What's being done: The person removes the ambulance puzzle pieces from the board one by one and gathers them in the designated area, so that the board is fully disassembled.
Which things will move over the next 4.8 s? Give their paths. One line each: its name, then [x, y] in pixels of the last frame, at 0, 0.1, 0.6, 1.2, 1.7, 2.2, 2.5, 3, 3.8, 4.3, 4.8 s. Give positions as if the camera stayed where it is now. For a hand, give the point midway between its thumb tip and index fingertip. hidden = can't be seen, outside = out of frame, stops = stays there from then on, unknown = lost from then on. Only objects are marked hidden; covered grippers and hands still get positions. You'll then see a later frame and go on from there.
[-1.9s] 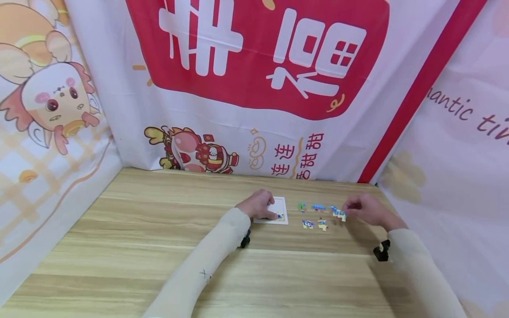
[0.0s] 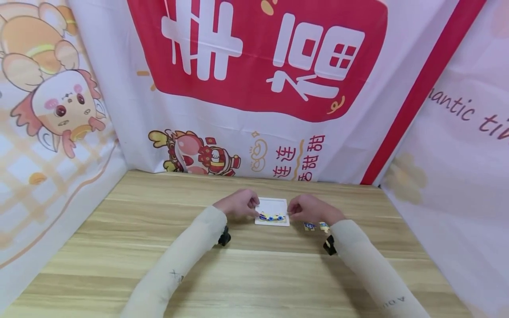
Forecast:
yellow corner puzzle piece with blue stripe: [263, 217] [263, 217] [263, 216] [263, 216] [263, 215] [263, 214] [265, 212] [283, 213] [316, 243] stops
right hand: [286, 215] [279, 216] [264, 212] [261, 214] [261, 212] [259, 211] [261, 209] [281, 209] [312, 236] [310, 237] [300, 224]

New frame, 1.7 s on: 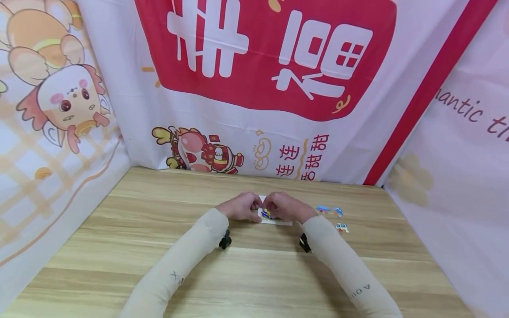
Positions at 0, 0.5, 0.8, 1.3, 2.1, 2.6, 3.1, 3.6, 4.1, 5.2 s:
yellow corner puzzle piece with blue stripe: [266, 214] [266, 213] [269, 211] [287, 212] [319, 242] stops
right hand: [263, 211] [262, 210] [264, 207] [284, 209] [315, 236] [313, 237] [303, 223] [279, 215] stops

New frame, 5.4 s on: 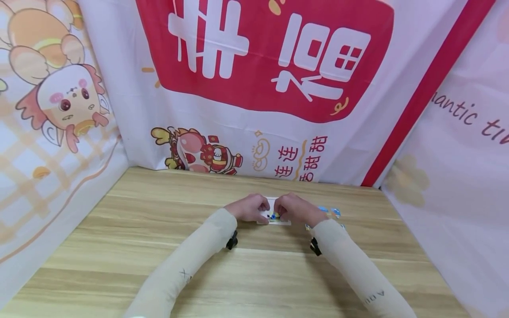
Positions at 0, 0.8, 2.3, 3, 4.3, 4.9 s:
yellow and blue edge puzzle piece: [274, 216] [284, 215] [331, 243] stops
right hand: [274, 216] [286, 213] [330, 240] [306, 225] [280, 215] [289, 211]

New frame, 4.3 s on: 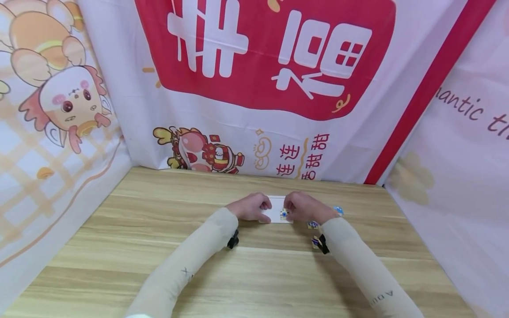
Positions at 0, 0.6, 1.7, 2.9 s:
yellow corner puzzle piece with blue wheel: [284, 215] [290, 213] [352, 233] [349, 242]
right hand: [282, 214] [291, 210] [351, 229] [345, 237]

